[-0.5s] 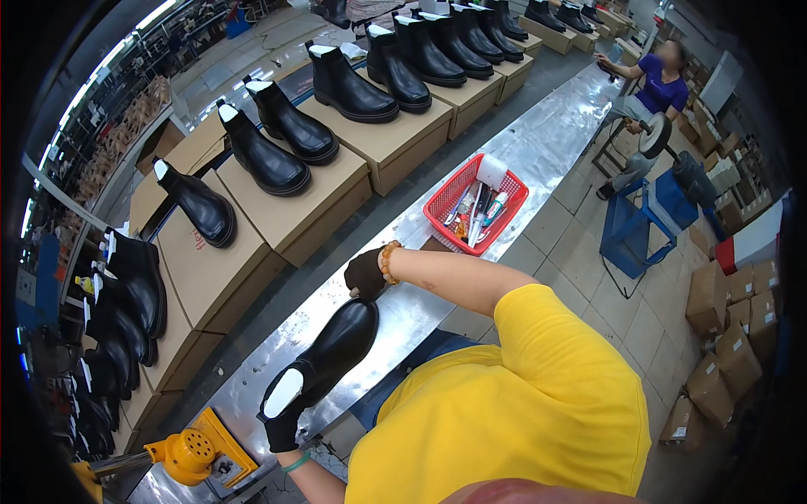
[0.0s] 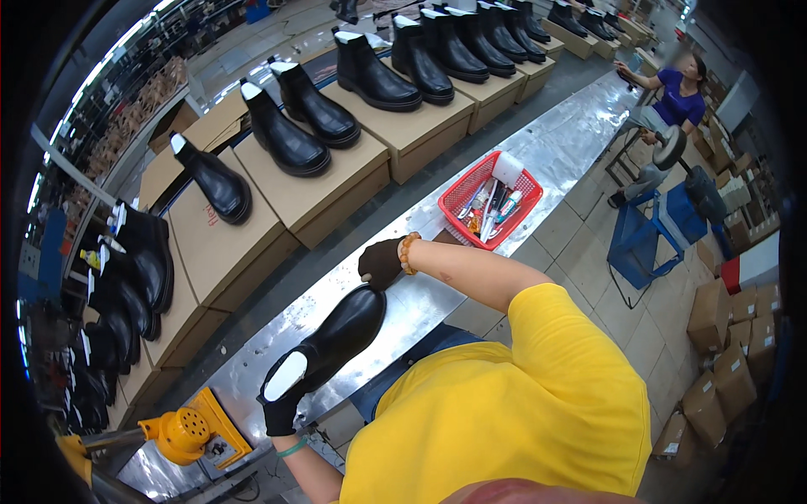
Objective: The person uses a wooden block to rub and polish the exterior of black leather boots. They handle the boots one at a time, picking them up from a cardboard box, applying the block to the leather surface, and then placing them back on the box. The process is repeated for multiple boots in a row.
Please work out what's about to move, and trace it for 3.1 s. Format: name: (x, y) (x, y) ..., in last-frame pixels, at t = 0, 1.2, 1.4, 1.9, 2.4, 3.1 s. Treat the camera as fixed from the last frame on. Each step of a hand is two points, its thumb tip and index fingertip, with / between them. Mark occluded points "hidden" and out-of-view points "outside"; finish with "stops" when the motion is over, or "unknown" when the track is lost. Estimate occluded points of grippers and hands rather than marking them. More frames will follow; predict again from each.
black leather boot: (328, 344) (324, 369) (323, 366) (340, 323) (372, 282) (287, 393)
wooden polishing block: hidden (414, 307) (421, 308) (426, 309) (413, 326) (394, 350)
left hand: (305, 381)/(290, 362) (289, 402)/(275, 385) (297, 399)/(287, 387) (332, 359)/(298, 342) (332, 329)/(273, 287) (265, 416)/(259, 390)
right hand: (374, 287)/(378, 279) (387, 318)/(363, 294) (395, 313)/(375, 287) (404, 305)/(388, 280) (405, 290)/(389, 283) (364, 362)/(347, 356)

